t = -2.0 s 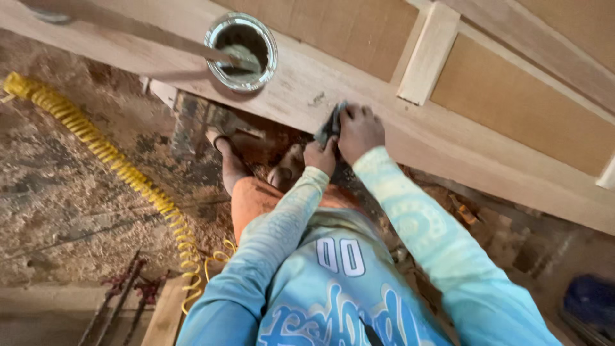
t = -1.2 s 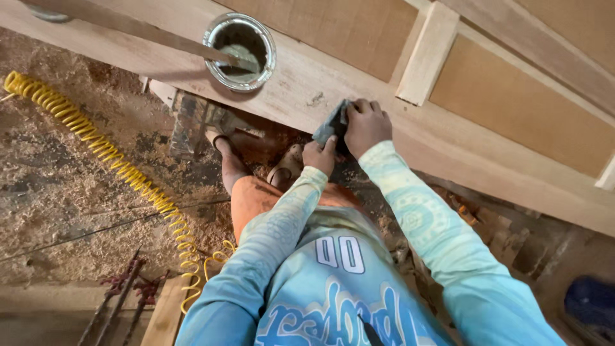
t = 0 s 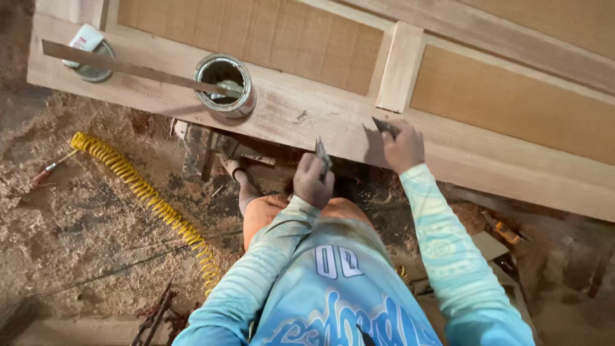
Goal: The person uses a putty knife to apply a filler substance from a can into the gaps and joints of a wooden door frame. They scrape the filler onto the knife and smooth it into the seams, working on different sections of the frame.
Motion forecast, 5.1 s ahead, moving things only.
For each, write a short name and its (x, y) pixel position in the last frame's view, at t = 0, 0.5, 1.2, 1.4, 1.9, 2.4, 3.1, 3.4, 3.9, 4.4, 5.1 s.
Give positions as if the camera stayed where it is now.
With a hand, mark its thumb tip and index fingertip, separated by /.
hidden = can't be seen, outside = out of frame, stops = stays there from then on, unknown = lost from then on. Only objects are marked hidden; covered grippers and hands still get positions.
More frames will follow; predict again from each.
large metal scraper blade: (322, 154) (343, 128) (338, 146) (336, 144) (340, 148) (340, 145) (337, 139) (337, 139) (337, 143) (359, 139) (360, 140)
smaller dark metal scraper blade: (384, 126) (372, 147) (347, 144) (346, 146) (344, 153) (345, 151) (343, 134) (342, 135) (342, 133) (374, 157) hidden
left hand: (328, 172)/(326, 168) (335, 143)/(321, 146) (343, 150)/(337, 155) (345, 153)/(338, 156) (345, 154)/(340, 157) (345, 152)/(338, 157) (345, 152)/(339, 163) (345, 150)/(340, 157) (345, 151)/(340, 157) (360, 159)/(363, 166) (366, 165)/(371, 164)
right hand: (388, 134)/(387, 126) (385, 157)/(378, 145) (354, 148)/(347, 134) (352, 153)/(347, 137) (351, 149)/(345, 134) (350, 149)/(347, 134) (349, 148)/(346, 133) (348, 148)/(345, 132) (350, 150)/(347, 133) (385, 162)/(380, 148) (360, 158)/(358, 142)

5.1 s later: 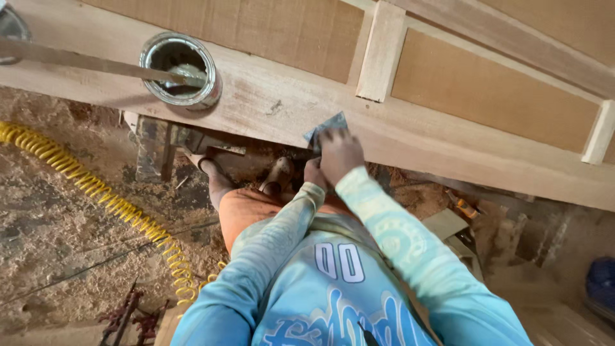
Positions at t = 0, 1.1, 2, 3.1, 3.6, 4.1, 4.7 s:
large metal scraper blade: (325, 131) (328, 129) (320, 140) (326, 190) (318, 201) stops
smaller dark metal scraper blade: hidden hidden (327, 134) (389, 164) (369, 157) (363, 176) (351, 172)
left hand: (333, 157)/(338, 155) (322, 152)/(326, 160) (321, 155)/(322, 168) (312, 178)/(317, 170) (309, 194)/(318, 191) (313, 195)/(302, 172) (307, 194)/(312, 188)
right hand: (325, 152)/(322, 135) (326, 153)/(324, 136) (330, 149)/(328, 130) (384, 149)/(391, 142) (380, 131)/(350, 142) (362, 148)/(340, 156) (344, 139)/(322, 156)

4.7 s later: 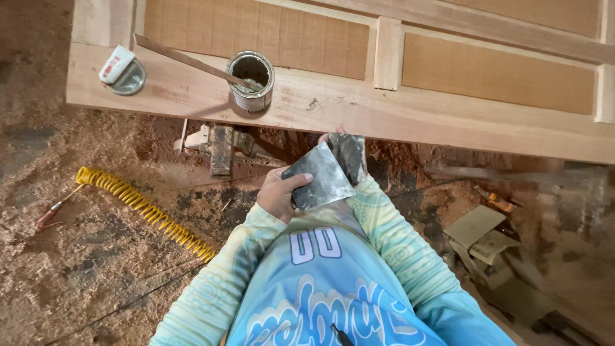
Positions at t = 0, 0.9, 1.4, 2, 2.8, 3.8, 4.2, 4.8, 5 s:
large metal scraper blade: (318, 179) (309, 174) (284, 154) (254, 204) (252, 198) (259, 183) stops
smaller dark metal scraper blade: (349, 156) (349, 165) (312, 160) (368, 92) hidden (302, 131) (319, 138) (318, 127) (337, 138)
left hand: (307, 175)/(312, 170) (301, 165)/(304, 163) (276, 166)/(273, 153) (254, 208)/(248, 206) (263, 206)/(253, 202) (286, 174)/(272, 161) (265, 189)/(259, 185) (257, 186)/(257, 188) (246, 193)/(247, 185)
right hand: (339, 127)/(321, 144) (369, 126)/(363, 137) (332, 148)/(341, 144) (376, 92)/(376, 91) (295, 165)/(286, 159) (299, 148)/(290, 146) (312, 151)/(300, 151) (327, 149)/(310, 144) (324, 156)/(308, 151)

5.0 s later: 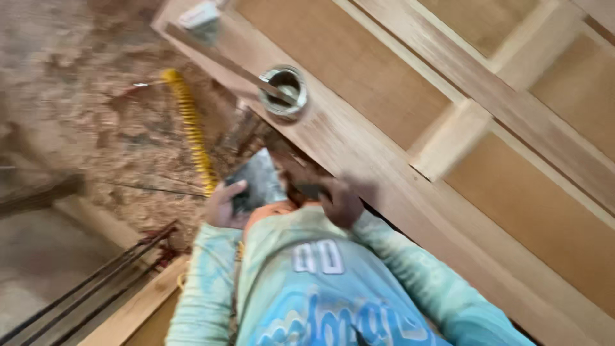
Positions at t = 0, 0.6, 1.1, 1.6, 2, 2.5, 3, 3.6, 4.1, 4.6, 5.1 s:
large metal scraper blade: (256, 182) (264, 167) (248, 108) (278, 92) (291, 95) (298, 94) (287, 88) (239, 97) (266, 135) (264, 139) (260, 138)
smaller dark metal scraper blade: (309, 190) (358, 157) (266, 172) stops
long wooden stick: (229, 64) (229, 64) (255, 134) (287, 154) (312, 153) (327, 176) (352, 169) (386, 174) (402, 180) (385, 210) (390, 217)
left hand: (238, 183)/(243, 178) (251, 171)/(261, 167) (248, 115)/(269, 119) (274, 99)/(296, 109) (286, 104)/(303, 117) (293, 106)/(306, 119) (283, 99)/(298, 108) (234, 98)/(236, 77) (259, 120)/(275, 113) stops
right hand: (319, 192)/(309, 179) (365, 163)/(375, 152) (274, 135)/(283, 126) (296, 157)/(303, 152) (302, 155)/(310, 151) (316, 164)/(317, 161) (343, 162)/(337, 161) (394, 175)/(386, 171) (402, 183)/(391, 175) (366, 210)/(359, 203) (346, 223)/(349, 210)

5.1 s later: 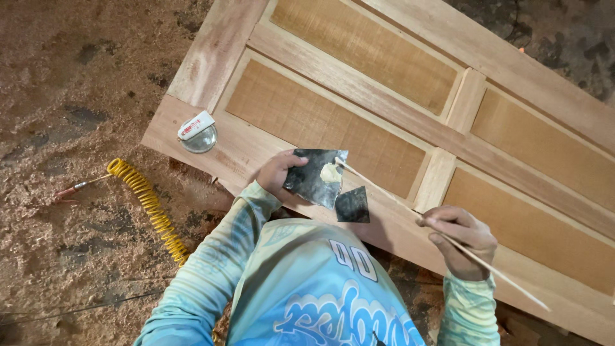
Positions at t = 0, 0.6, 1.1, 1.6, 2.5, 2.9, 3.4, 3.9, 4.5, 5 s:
large metal scraper blade: (316, 176) (267, 142) (280, 166) (282, 164) (250, 167) stops
smaller dark metal scraper blade: (353, 206) (353, 206) (353, 206) (353, 206) (347, 212) (323, 214) (275, 194) (351, 186) (320, 277) (316, 281)
open metal can of filler: (332, 178) (332, 178) (324, 175) (383, 151) (340, 136) stops
long wooden stick: (437, 231) (406, 227) (394, 106) stops
small white tube with red label: (195, 126) (195, 126) (195, 126) (195, 126) (190, 121) (235, 134) (270, 171) (299, 165) (346, 206) (358, 236)
left hand: (305, 159)/(315, 156) (248, 135)/(257, 131) (257, 163)/(264, 154) (257, 161)/(266, 151) (183, 131)/(175, 108) (249, 145)/(235, 126) (286, 183)/(281, 161) (282, 173)/(290, 149) (313, 203)/(325, 195) (323, 211)/(332, 213)
right hand: (427, 234)/(430, 221) (388, 221)/(386, 209) (311, 199)/(340, 157) (364, 164)/(406, 142) (356, 216)/(365, 188) (340, 217)/(345, 183) (298, 190)/(304, 152) (335, 199)/(344, 183) (309, 285)/(315, 275) (313, 278)/(306, 274)

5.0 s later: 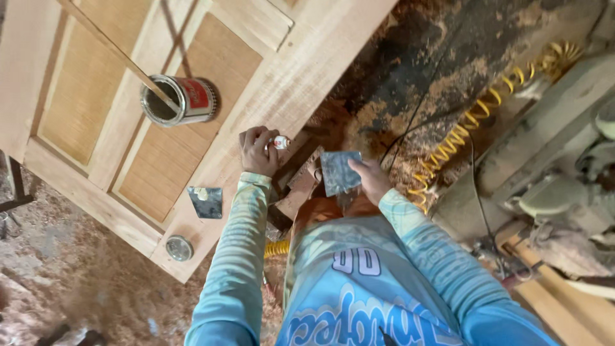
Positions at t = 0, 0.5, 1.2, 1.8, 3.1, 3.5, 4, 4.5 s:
smaller dark metal scraper blade: (341, 172) (338, 179) (333, 168) (333, 172) (337, 170) (340, 174) (349, 146) (366, 119)
small white tube with red label: (278, 142) hidden hidden hidden hidden hidden hidden (294, 105)
left hand: (270, 144)/(275, 134) (285, 101)/(281, 96) (295, 111)/(291, 94) (298, 116)/(294, 98) (297, 116)/(293, 98) (296, 116)/(294, 99) (296, 88)/(297, 80) (285, 122)/(282, 104)
right hand: (350, 163)/(344, 167) (339, 173)/(340, 173) (334, 159)/(334, 164) (333, 160)/(337, 161) (338, 157)/(340, 161) (342, 163)/(342, 162) (352, 137)/(353, 136) (370, 104)/(374, 104)

